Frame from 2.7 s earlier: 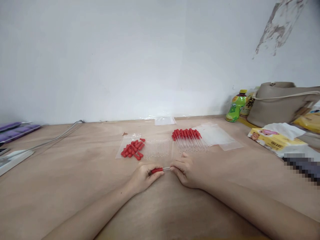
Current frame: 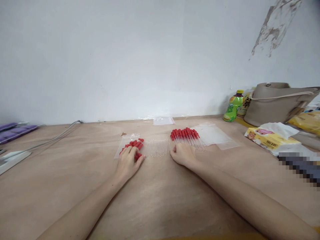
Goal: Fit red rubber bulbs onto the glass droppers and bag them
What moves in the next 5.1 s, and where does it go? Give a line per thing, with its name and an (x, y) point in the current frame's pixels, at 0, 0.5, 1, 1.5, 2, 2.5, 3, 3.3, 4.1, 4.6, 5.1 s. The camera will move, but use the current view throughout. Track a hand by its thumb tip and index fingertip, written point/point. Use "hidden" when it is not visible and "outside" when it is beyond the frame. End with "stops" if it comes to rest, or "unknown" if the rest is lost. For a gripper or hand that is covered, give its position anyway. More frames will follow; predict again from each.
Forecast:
red rubber bulb: hidden (138, 157) (155, 168) (157, 162) (158, 170) (157, 165) (156, 169) (156, 169) (184, 128) (182, 131) hidden
glass dropper tube: hidden (174, 148) (170, 159) (167, 162) (168, 168) (168, 164) (167, 168) (166, 168) (188, 136) (185, 138) hidden
left hand: (143, 155)/(140, 155) (142, 155)/(142, 155) (157, 170)/(161, 167) (158, 164)/(161, 164) (161, 171)/(163, 172) (160, 168)/(162, 164) (162, 171)/(162, 169) (162, 171)/(162, 169) (160, 170)/(162, 165) (160, 170)/(163, 166) (150, 160)/(149, 159)
right hand: (174, 150)/(175, 152) (176, 150)/(179, 151) (177, 162)/(172, 160) (174, 166)/(170, 165) (174, 167)/(168, 167) (174, 165)/(173, 165) (172, 166)/(171, 169) (170, 168)/(168, 171) (186, 134)/(189, 141) (182, 135)/(186, 139) (168, 144)/(171, 144)

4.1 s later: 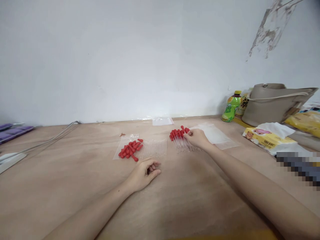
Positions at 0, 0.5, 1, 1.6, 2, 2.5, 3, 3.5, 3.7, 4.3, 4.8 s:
red rubber bulb: (135, 158) (135, 158) (140, 159) (146, 161) (150, 162) (153, 163) (156, 169) (154, 165) (154, 165) (155, 168) (155, 165)
glass dropper tube: hidden hidden hidden (166, 142) (172, 151) (163, 163) stops
left hand: (160, 170)/(162, 165) (159, 171)/(162, 166) (149, 161)/(148, 159) (140, 160)/(141, 161) (152, 162)/(155, 161) (157, 165)/(157, 164) (160, 170)/(161, 172) (157, 167)/(160, 164) (158, 167)/(160, 165) (159, 169)/(161, 169) (157, 167)/(159, 161)
right hand: (186, 135)/(189, 141) (181, 136)/(185, 140) (168, 144)/(170, 144) (167, 142)/(168, 143) (176, 154)/(171, 151) (170, 167)/(166, 167) (173, 166)/(166, 167) (171, 164)/(169, 164) (171, 163)/(169, 165) (169, 165)/(167, 168) (168, 164)/(169, 167)

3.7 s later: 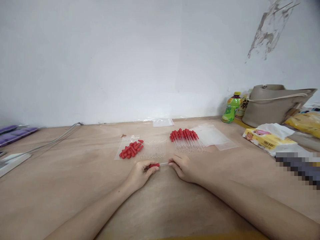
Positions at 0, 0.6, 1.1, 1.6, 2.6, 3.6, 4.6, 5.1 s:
red rubber bulb: (154, 165) (155, 168) (155, 165) (193, 130) hidden hidden hidden hidden
glass dropper tube: (165, 164) (165, 166) (164, 165) (197, 137) hidden hidden hidden hidden
red rubber bulb: (141, 141) (141, 141) (141, 141) (141, 141) (141, 141) (140, 138) (157, 162) (158, 167)
glass dropper tube: hidden hidden hidden hidden hidden (181, 144) (167, 162) (167, 167)
left hand: (158, 168)/(160, 165) (160, 170)/(161, 169) (158, 167)/(159, 161) (156, 167)/(159, 163) (156, 167)/(159, 168) (142, 140)/(142, 140) (158, 165)/(159, 159) (160, 168)/(162, 171)
right hand: (171, 164)/(169, 165) (169, 165)/(167, 168) (168, 165)/(170, 167) (196, 135)/(197, 139) (166, 146)/(169, 146) (185, 147)/(184, 149) (175, 166)/(169, 164) (173, 167)/(167, 167)

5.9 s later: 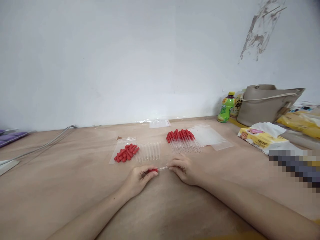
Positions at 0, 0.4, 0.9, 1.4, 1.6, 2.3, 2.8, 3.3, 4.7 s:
red rubber bulb: (153, 171) (154, 174) (153, 176) (152, 173) (161, 156) (179, 133) hidden hidden hidden
glass dropper tube: (164, 168) (164, 171) (164, 173) (162, 173) (171, 158) (183, 140) hidden hidden hidden
glass dropper tube: hidden hidden hidden hidden hidden hidden hidden (162, 142) (165, 164)
left hand: (156, 173)/(159, 171) (157, 175)/(160, 177) (158, 176)/(159, 177) (157, 175)/(159, 173) (153, 172)/(154, 162) (154, 172)/(156, 169) (154, 171)/(156, 169) (145, 160)/(145, 159) (155, 166)/(157, 166)
right hand: (171, 168)/(168, 169) (172, 168)/(167, 169) (169, 171)/(169, 175) (167, 172)/(169, 175) (174, 157)/(175, 162) (182, 137)/(184, 140) (161, 147)/(164, 147) (160, 145)/(163, 146) (171, 167)/(168, 167)

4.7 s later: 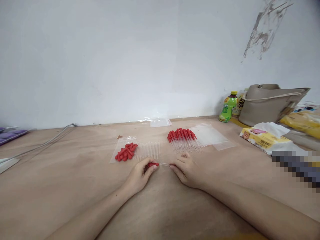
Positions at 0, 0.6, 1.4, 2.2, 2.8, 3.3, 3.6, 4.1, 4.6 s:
red rubber bulb: (154, 164) (155, 171) (153, 169) (152, 170) (165, 138) stops
glass dropper tube: (166, 164) (165, 168) (164, 167) (163, 169) (169, 146) (168, 145) hidden hidden hidden
left hand: (156, 166)/(158, 165) (158, 172)/(160, 172) (156, 172)/(158, 169) (156, 172)/(158, 169) (151, 167)/(154, 165) (151, 167)/(153, 166) (151, 167)/(153, 166) (145, 160)/(146, 159) (133, 150)/(131, 150)
right hand: (173, 166)/(169, 167) (171, 167)/(168, 170) (171, 167)/(170, 169) (168, 169)/(169, 173) (171, 144)/(173, 150) (168, 144)/(170, 146) (160, 146)/(162, 146) (162, 145)/(164, 145) (164, 141)/(167, 142)

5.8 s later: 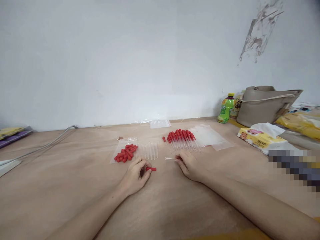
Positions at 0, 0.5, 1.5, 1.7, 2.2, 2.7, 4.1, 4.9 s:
red rubber bulb: (151, 169) (154, 166) (155, 171) (154, 167) (154, 169) (154, 170) (169, 139) hidden
glass dropper tube: (171, 159) (165, 165) (164, 168) (166, 166) (165, 167) (164, 168) hidden hidden
left hand: (150, 169)/(152, 170) (156, 167)/(158, 167) (160, 172)/(159, 171) (157, 170)/(159, 166) (157, 171)/(160, 169) (157, 172)/(159, 170) (154, 170)/(156, 167) (154, 170)/(155, 170)
right hand: (178, 160)/(177, 162) (173, 166)/(169, 167) (171, 169)/(165, 168) (174, 167)/(168, 165) (173, 168)/(169, 169) (170, 168)/(168, 170) (168, 143)/(170, 145) (158, 147)/(161, 147)

